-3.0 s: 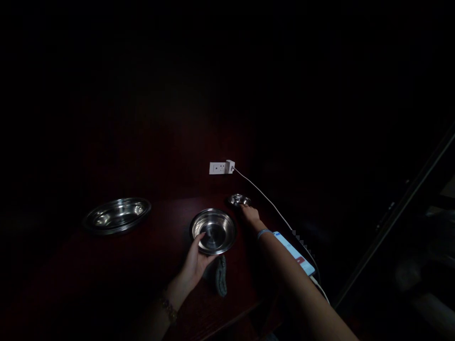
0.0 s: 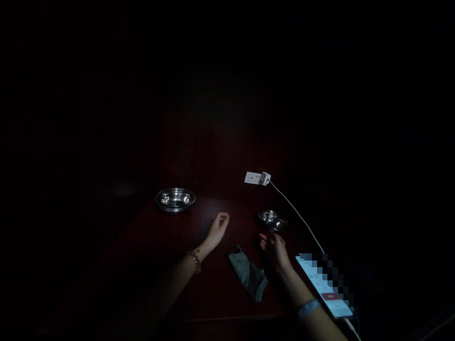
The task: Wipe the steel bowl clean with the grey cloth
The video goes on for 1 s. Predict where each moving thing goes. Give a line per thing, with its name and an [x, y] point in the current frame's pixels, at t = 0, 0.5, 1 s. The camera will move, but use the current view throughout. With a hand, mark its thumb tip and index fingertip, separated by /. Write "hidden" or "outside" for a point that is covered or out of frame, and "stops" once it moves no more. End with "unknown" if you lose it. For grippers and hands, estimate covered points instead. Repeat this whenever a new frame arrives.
round steel bowl: [175, 198] [176, 197] [192, 185]
left hand: [226, 215]/[228, 216] [184, 206]/[181, 207] [197, 194]/[198, 192]

